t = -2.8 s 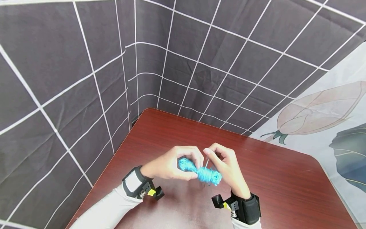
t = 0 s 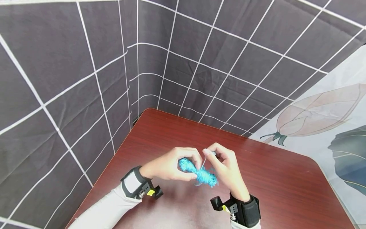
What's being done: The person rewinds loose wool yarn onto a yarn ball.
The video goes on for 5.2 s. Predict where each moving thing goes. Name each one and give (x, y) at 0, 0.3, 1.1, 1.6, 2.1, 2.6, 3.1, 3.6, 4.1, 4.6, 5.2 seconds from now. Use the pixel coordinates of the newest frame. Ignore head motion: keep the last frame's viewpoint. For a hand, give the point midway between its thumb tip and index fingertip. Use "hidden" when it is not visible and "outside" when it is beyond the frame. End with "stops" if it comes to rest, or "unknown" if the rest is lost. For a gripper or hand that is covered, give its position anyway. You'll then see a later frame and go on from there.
blue yarn ball: (198, 172) (198, 160) (193, 155) (199, 171) (193, 145) (197, 167) (198, 157) (191, 146) (196, 167) (193, 145) (193, 155)
left hand: (199, 173) (196, 162) (196, 157) (198, 171) (195, 148) (199, 168) (196, 159) (193, 148) (197, 169) (192, 149) (195, 158)
right hand: (207, 156) (207, 156) (205, 160) (206, 156) (202, 160) (209, 155) (205, 159) (200, 164) (210, 155) (201, 161) (210, 155)

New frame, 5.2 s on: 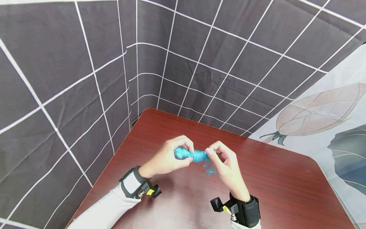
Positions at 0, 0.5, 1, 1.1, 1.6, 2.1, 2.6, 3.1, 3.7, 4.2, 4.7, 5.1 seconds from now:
blue yarn ball: (192, 155) (195, 158) (187, 142) (187, 143) (196, 175) (191, 145) (189, 148) (196, 179) (185, 137) (192, 156) (199, 181) (192, 148)
left hand: (195, 158) (193, 159) (188, 145) (189, 146) (197, 176) (191, 150) (191, 151) (196, 180) (186, 140) (194, 159) (198, 182) (192, 152)
right hand: (209, 155) (202, 158) (201, 165) (204, 163) (215, 151) (198, 161) (203, 160) (208, 155) (198, 164) (210, 161) (215, 150) (199, 162)

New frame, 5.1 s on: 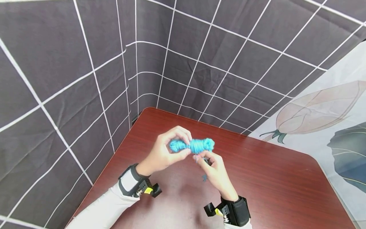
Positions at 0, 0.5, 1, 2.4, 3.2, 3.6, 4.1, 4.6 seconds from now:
blue yarn ball: (192, 146) (190, 147) (198, 177) (198, 175) (187, 143) (189, 152) (193, 175) (192, 177)
left hand: (191, 149) (192, 149) (198, 178) (197, 174) (189, 147) (192, 155) (193, 176) (189, 178)
right hand: (199, 160) (203, 163) (214, 153) unknown

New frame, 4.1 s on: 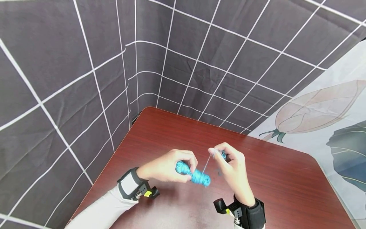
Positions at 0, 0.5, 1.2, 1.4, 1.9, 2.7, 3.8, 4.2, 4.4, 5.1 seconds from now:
blue yarn ball: (193, 174) (191, 177) (189, 151) (189, 149) (190, 152) (194, 176) (190, 165) (192, 193) (193, 187) (179, 138)
left hand: (193, 175) (189, 177) (191, 153) (191, 153) (192, 156) (193, 177) (190, 167) (191, 194) (192, 187) (182, 141)
right hand: (213, 155) (205, 157) (199, 170) (203, 165) (205, 166) (214, 149) (214, 159) (217, 148) (208, 151) (199, 167)

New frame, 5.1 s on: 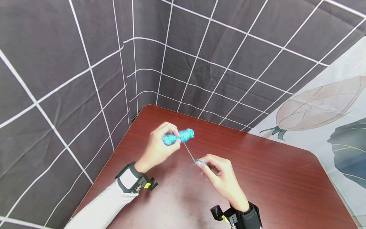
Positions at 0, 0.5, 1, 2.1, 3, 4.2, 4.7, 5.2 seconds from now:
blue yarn ball: (178, 137) (189, 178) (192, 184) (189, 166) (183, 141) (191, 159) (186, 145) (190, 160)
left hand: (181, 140) (190, 179) (189, 183) (190, 168) (183, 145) (189, 162) (189, 149) (193, 161)
right hand: (199, 166) (215, 153) (205, 151) (216, 157) (194, 165) (202, 158) (198, 161) (205, 161)

